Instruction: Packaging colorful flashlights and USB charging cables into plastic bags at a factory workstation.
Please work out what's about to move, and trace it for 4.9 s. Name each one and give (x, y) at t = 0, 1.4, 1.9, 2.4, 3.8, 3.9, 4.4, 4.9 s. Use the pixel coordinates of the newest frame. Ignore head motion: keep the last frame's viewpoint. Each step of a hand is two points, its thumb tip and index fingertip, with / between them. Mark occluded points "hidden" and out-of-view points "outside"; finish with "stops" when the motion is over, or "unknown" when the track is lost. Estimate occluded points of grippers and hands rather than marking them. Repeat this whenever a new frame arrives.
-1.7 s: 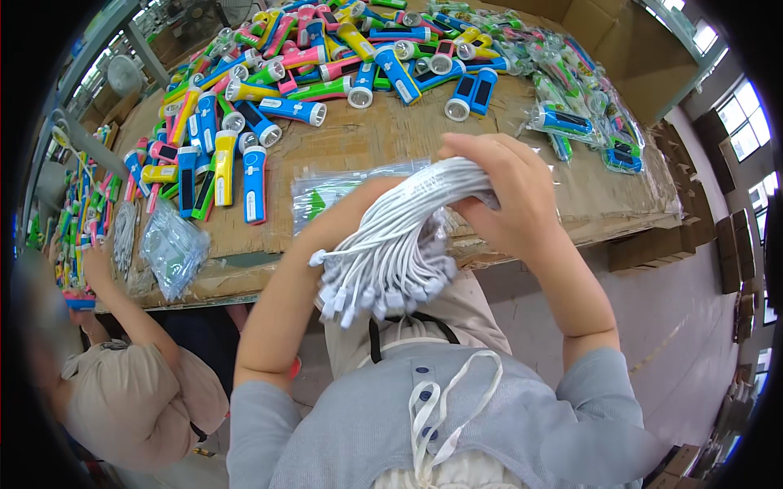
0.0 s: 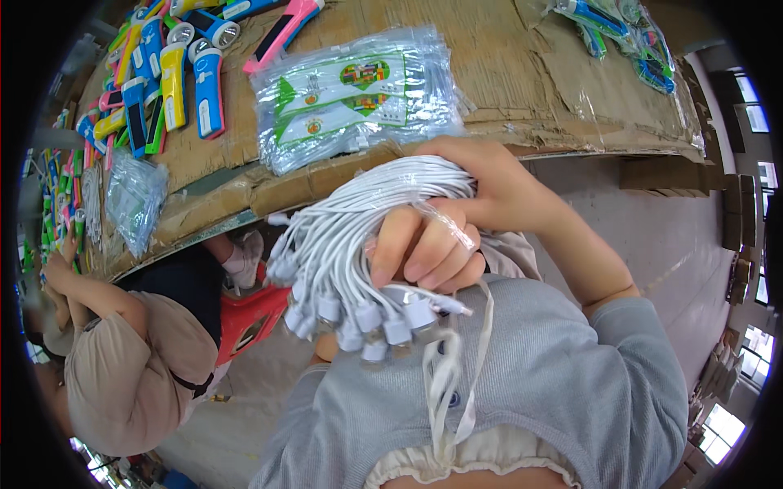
bundle of white USB cables: (361, 238) outside outside stops
printed clear plastic bag: (349, 116) (349, 116) (349, 116) (349, 116) (357, 113) (363, 114) (343, 106) (323, 124)
white USB cable: hidden (537, 41) (514, 45) (514, 45) (514, 45) (514, 45) (514, 45) (517, 71)
left hand: (363, 187)/(390, 212) (314, 332)/(309, 334) (198, 322)/(197, 323) (304, 325)/(302, 324) (345, 119)/(344, 107) (346, 118)/(343, 108) (324, 168)/(317, 154) (274, 106)/(248, 82)
right hand: (426, 214)/(411, 166) outside (414, 9)/outside (361, 81)/(364, 69) (372, 103)/(367, 101) (374, 103)/(373, 102) (383, 41)/(388, 34) (513, 41)/(521, 38)

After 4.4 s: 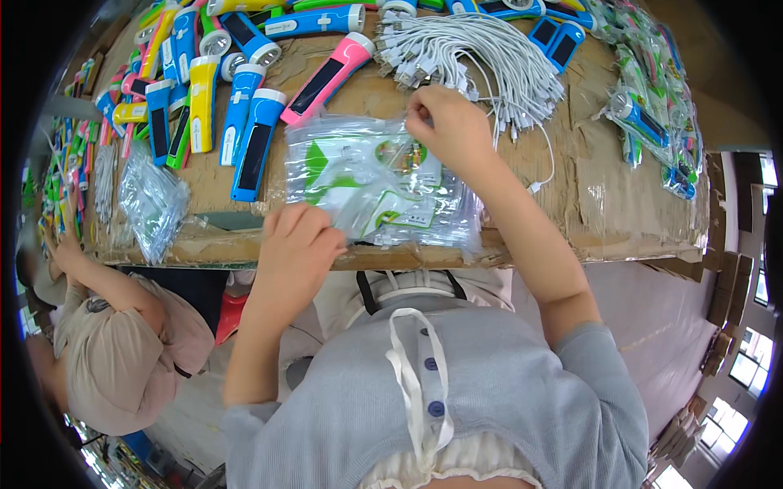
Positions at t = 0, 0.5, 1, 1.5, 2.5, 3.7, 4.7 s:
pink and blue flashlight: (327, 78) (327, 78) (327, 78) (327, 78) (324, 56) (397, 176) (391, 163)
printed clear plastic bag: (367, 189) (345, 203) (400, 185) (355, 160) (363, 171) (394, 167) (398, 169)
white USB cable: (549, 156) (541, 182) (394, 204) (364, 152) (387, 167) hidden hidden
left hand: (341, 250)/(337, 239) (299, 171)/(275, 142) (336, 142)/(324, 156) (303, 131)/(305, 137) (300, 167)/(295, 161) (315, 143)/(299, 122) (394, 188)/(405, 178)
right hand: (418, 116)/(424, 107) (546, 136)/(555, 132) (469, 146)/(456, 139) (418, 180)/(410, 168) (342, 68)/(329, 24) (405, 190)/(394, 138) (456, 212)/(453, 196)

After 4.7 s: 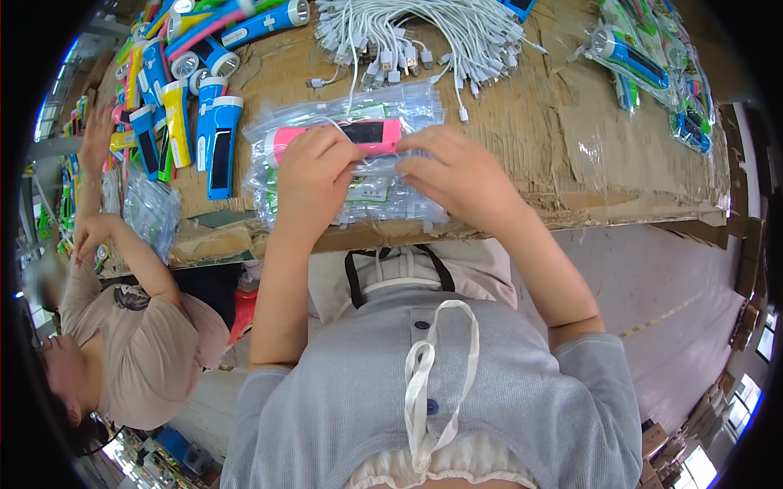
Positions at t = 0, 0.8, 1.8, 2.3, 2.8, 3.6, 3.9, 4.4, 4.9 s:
pink and blue flashlight: (336, 139) (430, 142) (635, 138) stops
printed clear plastic bag: (343, 144) (432, 148) (635, 138) stops
printed clear plastic bag: hidden hidden (350, 135) (358, 137) (362, 135) (325, 196) (331, 231) (364, 166) (382, 131)
left hand: (354, 164)/(360, 152) (371, 147)/(364, 131) (331, 117)/(322, 114) (338, 118)/(332, 114) (339, 115)/(333, 109) (276, 181)/(264, 171) (278, 185)/(285, 175) (330, 116)/(323, 130) (312, 105)/(317, 113)
right hand: (417, 181)/(406, 164) (523, 140)/(530, 136) (372, 106)/(366, 99) (351, 103)/(359, 91) (359, 106)/(359, 93) (387, 24)/(395, 16) unknown

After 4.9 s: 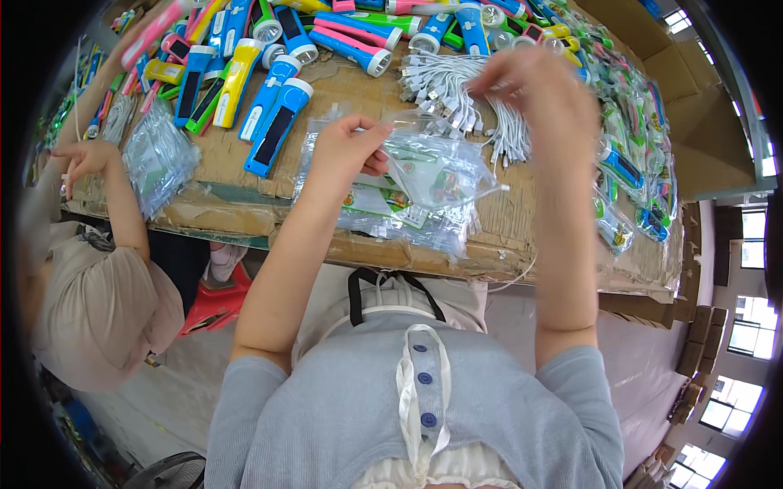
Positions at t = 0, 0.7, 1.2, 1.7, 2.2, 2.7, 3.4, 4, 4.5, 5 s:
blue and green flashlight: (278, 127) (280, 130) (275, 88) (379, 171) (396, 152) (391, 158) (405, 155) (480, 165) (558, 156) (605, 153)
printed clear plastic bag: (438, 171) (397, 201) (394, 207) (402, 197) (405, 198) (396, 170) (403, 164) (480, 167) (610, 155) (610, 155)
white USB cable: (447, 186) (391, 201) (387, 202) hidden hidden hidden hidden hidden hidden hidden
left hand: (393, 126)/(386, 135) (337, 175)/(335, 183) (340, 176)/(337, 181) (359, 153)/(356, 150) (361, 158)/(360, 158) (342, 139)/(339, 138) (375, 166)/(373, 144) (413, 142)/(412, 135) (383, 150)/(384, 134) (370, 141)/(369, 134)
right hand: (498, 69)/(489, 80) (283, 101)/(307, 82) (275, 88)/(305, 36) (395, 195)/(382, 148) (391, 188)/(406, 119) (423, 182)/(385, 156) (453, 164)/(453, 155) (553, 160)/(564, 158) (568, 162)/(574, 150) (384, 144)/(391, 136)

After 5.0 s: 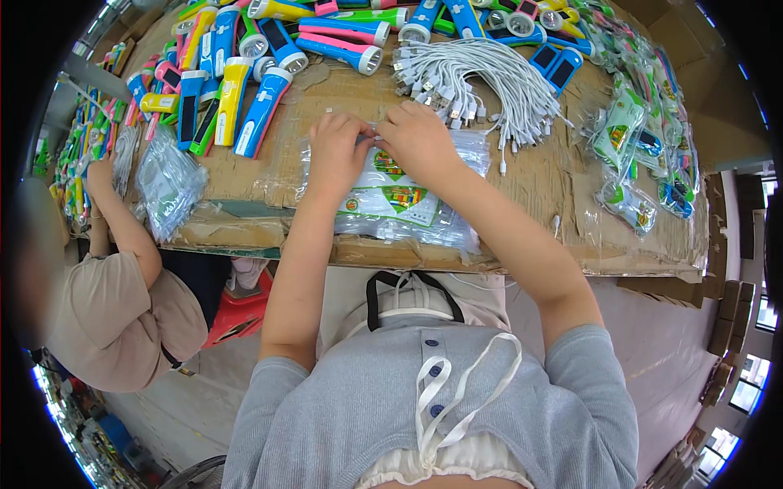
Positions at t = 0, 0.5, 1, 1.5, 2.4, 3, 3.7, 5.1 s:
white USB cable: (511, 282) (511, 282) (511, 282) (511, 282) (523, 281) (527, 253) (307, 138) hidden
blue and pink flashlight: (340, 51) (340, 51) (340, 51) (340, 51) (340, 51) (340, 51) (340, 51) (371, 165)
printed clear plastic bag: (391, 163) (398, 186) (399, 189) (364, 197) (387, 230) (408, 285) (385, 183) (396, 182)
left hand: (367, 142)/(365, 135) (390, 156)/(386, 151) (395, 163)/(394, 157) (354, 240)/(346, 236) (412, 205)/(466, 213) (437, 280)/(447, 278) (332, 132)/(327, 127) (341, 148)/(334, 134)
right hand: (381, 144)/(387, 134) (425, 160)/(425, 152) (415, 157)/(413, 143) (453, 150)/(456, 135) (520, 275)/(504, 285) (555, 263)/(545, 292) (377, 175)/(370, 193) (365, 210)/(346, 111)

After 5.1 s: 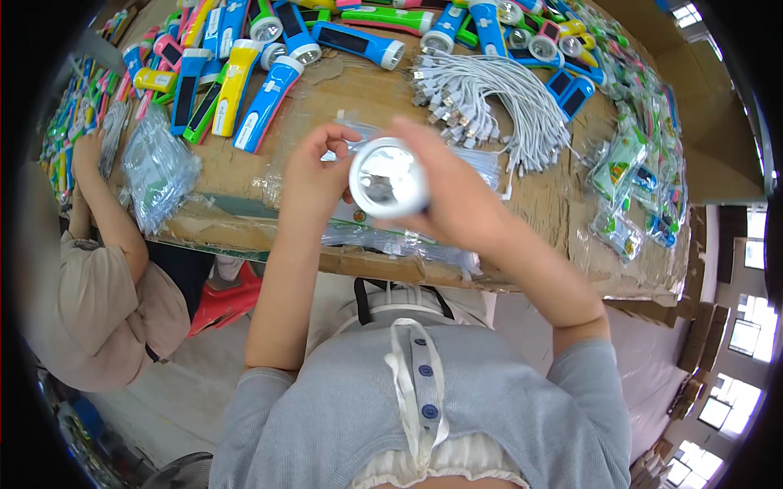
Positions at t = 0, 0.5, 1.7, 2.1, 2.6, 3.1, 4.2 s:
printed clear plastic bag: (410, 196) (393, 167) hidden hidden hidden hidden hidden
left hand: (358, 154)/(352, 138) (310, 136)/(312, 116) (384, 165)/(394, 141) (385, 185)/(384, 173) (382, 185)/(386, 173) (388, 186)/(384, 183) (362, 272)/(357, 266)
right hand: (385, 227)/(385, 124) (452, 184)/(451, 159) (593, 203)/(612, 185) (615, 167)/(620, 159) (406, 188)/(408, 167) (439, 199)/(444, 191) (474, 106)/(484, 97)

